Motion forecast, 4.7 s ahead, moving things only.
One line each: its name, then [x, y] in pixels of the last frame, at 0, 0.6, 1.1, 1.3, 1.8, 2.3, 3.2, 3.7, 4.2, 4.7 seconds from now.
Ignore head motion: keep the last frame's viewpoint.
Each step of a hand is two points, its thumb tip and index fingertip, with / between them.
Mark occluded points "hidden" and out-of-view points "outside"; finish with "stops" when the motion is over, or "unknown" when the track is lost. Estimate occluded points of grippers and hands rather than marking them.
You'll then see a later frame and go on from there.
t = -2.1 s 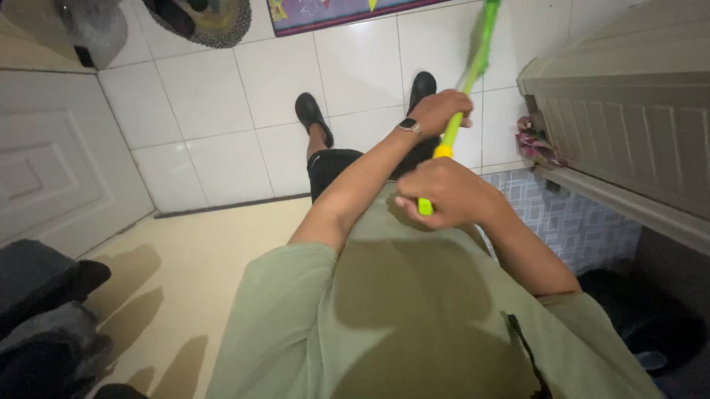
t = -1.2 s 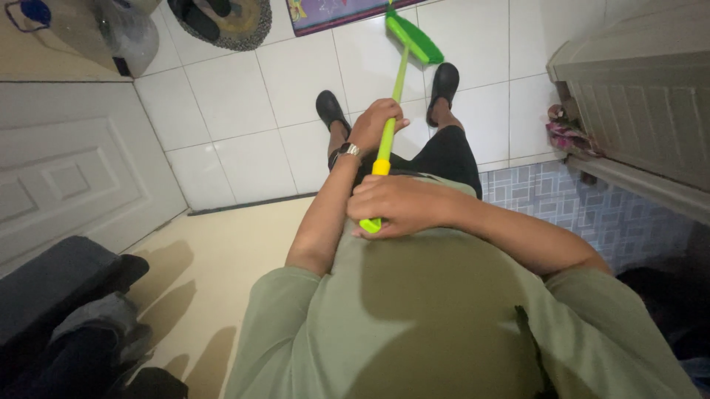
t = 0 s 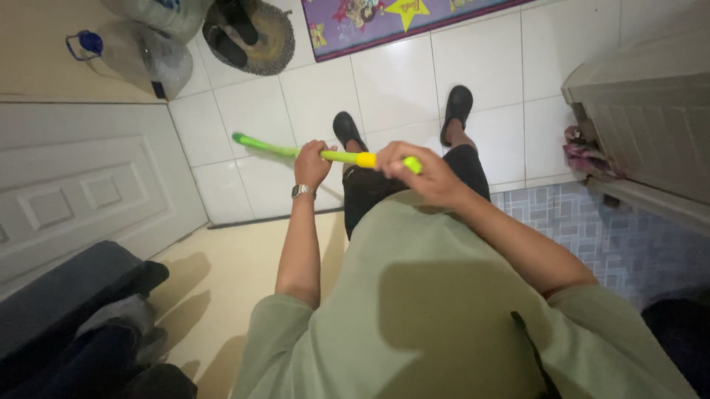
green broom with yellow collar: [318, 154] [447, 131] [503, 107] [474, 117] [430, 126] [379, 130] [372, 128] [546, 109] [505, 111] [444, 113]
left hand: [336, 147]/[325, 154] [459, 132]/[441, 129] [499, 132]/[496, 125] [471, 138]/[472, 132] [444, 143]/[434, 138] [404, 138]/[388, 137] [401, 135]/[390, 129] [565, 131]/[537, 127] [507, 136]/[495, 132] [463, 133]/[441, 130]
right hand: [391, 167]/[394, 176] [571, 280]/[556, 265] [441, 199]/[460, 190] [425, 202]/[444, 192] [415, 228]/[433, 216] [415, 195]/[429, 189] [508, 136]/[496, 145] [631, 237]/[628, 231] [499, 197]/[529, 186] [484, 210]/[506, 195]

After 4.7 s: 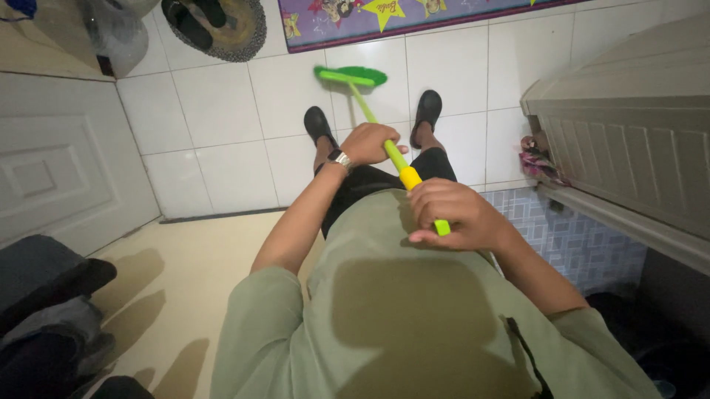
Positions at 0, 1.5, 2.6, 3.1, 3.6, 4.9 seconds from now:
green broom with yellow collar: [383, 137] [467, 182] [395, 136] [332, 143] [312, 153] [473, 193]
left hand: [407, 153]/[387, 149] [473, 195]/[477, 192] [420, 138]/[409, 142] [357, 140]/[348, 144] [336, 147]/[328, 156] [505, 185]/[482, 186]
right hand: [410, 243]/[430, 230] [571, 378]/[584, 344] [404, 222]/[425, 216] [360, 198]/[379, 196] [338, 228]/[353, 216] outside

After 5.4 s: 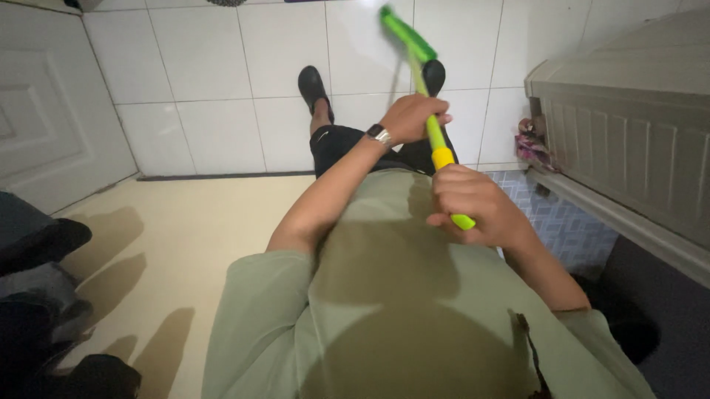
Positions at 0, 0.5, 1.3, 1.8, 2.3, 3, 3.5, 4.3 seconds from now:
green broom with yellow collar: [429, 113] [353, 113] [290, 84] [402, 73] [383, 80] [346, 82] [376, 100] [305, 95]
left hand: [453, 118]/[438, 118] [379, 116]/[366, 115] [320, 79]/[308, 85] [436, 79]/[418, 75] [409, 88]/[393, 89] [374, 79]/[354, 88] [396, 109]/[371, 74] [334, 95]/[342, 75]
right hand: [429, 224]/[451, 215] [367, 244]/[386, 224] [382, 113]/[380, 121] [428, 225]/[445, 216] [365, 187]/[389, 176] [425, 132]/[426, 148] [291, 109]/[351, 128] [205, 101]/[258, 104]

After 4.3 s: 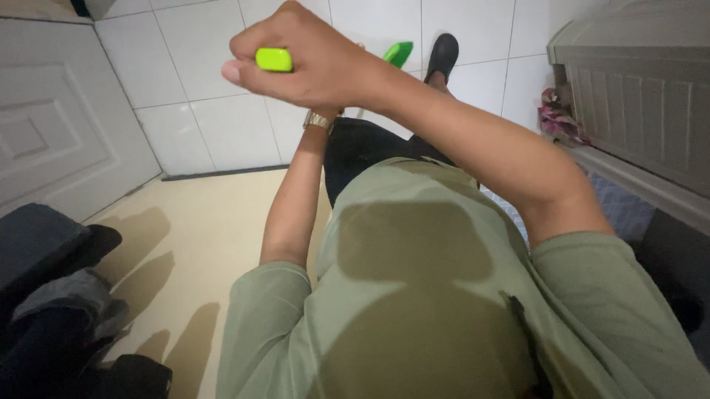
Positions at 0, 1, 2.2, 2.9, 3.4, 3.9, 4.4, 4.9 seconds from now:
green broom with yellow collar: [327, 64] [275, 53] [263, 103] [222, 119] [206, 109] [216, 99] [148, 117] [167, 152]
left hand: [354, 65]/[362, 43] [278, 51]/[278, 34] [236, 81]/[237, 81] [230, 104]/[229, 112] [236, 85]/[238, 94] [220, 70]/[228, 69] [174, 82]/[182, 105] [183, 93]/[187, 106]
right hand: [231, 70]/[286, 72] [238, 139]/[267, 122] [259, 78]/[268, 109] [252, 171]/[259, 166] [94, 227]/[151, 197] [143, 148]/[178, 124] [148, 123]/[193, 121] [49, 190]/[95, 173]

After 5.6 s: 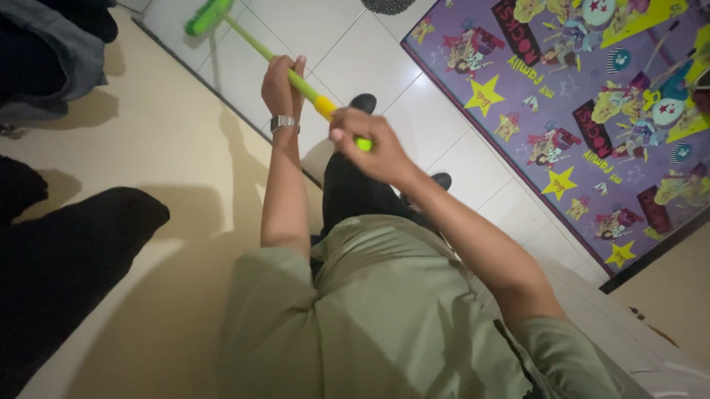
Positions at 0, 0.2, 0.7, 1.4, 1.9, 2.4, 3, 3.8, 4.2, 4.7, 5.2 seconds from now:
green broom with yellow collar: [288, 74] [302, 79] [333, 95] [380, 110] [517, 168] [434, 122] [281, 70] [242, 122] [204, 102] [174, 89] [218, 107]
left hand: [303, 60]/[295, 70] [320, 53]/[310, 76] [334, 84]/[326, 84] [413, 105]/[394, 112] [532, 181]/[530, 174] [460, 123]/[448, 126] [317, 62]/[306, 71] [287, 116]/[285, 116] [241, 90]/[235, 94] [222, 60]/[222, 80] [265, 93]/[263, 96]
right hand: [333, 132]/[346, 144] [345, 103]/[373, 126] [299, 78]/[331, 101] [520, 200]/[518, 206] [493, 208]/[515, 212] [454, 167]/[476, 179] [311, 131]/[334, 137] [176, 83]/[214, 102] [220, 135]/[233, 138] [189, 142]/[193, 139] [134, 97]/[176, 107]

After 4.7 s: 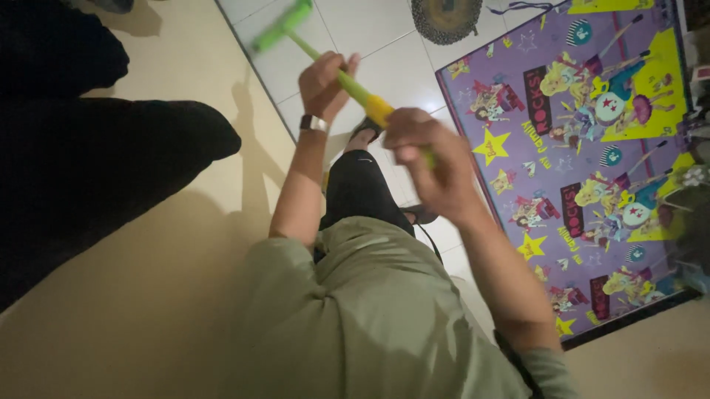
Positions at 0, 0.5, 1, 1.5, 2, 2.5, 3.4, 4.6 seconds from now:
green broom with yellow collar: [335, 72] [360, 104] [311, 64] [371, 97] [315, 64] [343, 50] [342, 65] [355, 81]
left hand: [356, 57]/[343, 73] [375, 101]/[370, 102] [328, 54]/[318, 53] [392, 78]/[377, 96] [331, 62]/[324, 64] [364, 32]/[349, 55] [362, 60]/[352, 68] [373, 85]/[364, 84]
right hand: [397, 143]/[398, 141] [376, 84]/[390, 105] [358, 156]/[358, 156] [506, 64]/[481, 103] [339, 157]/[346, 156] [445, 145]/[435, 163] [381, 164]/[384, 173] [380, 161]/[386, 171]

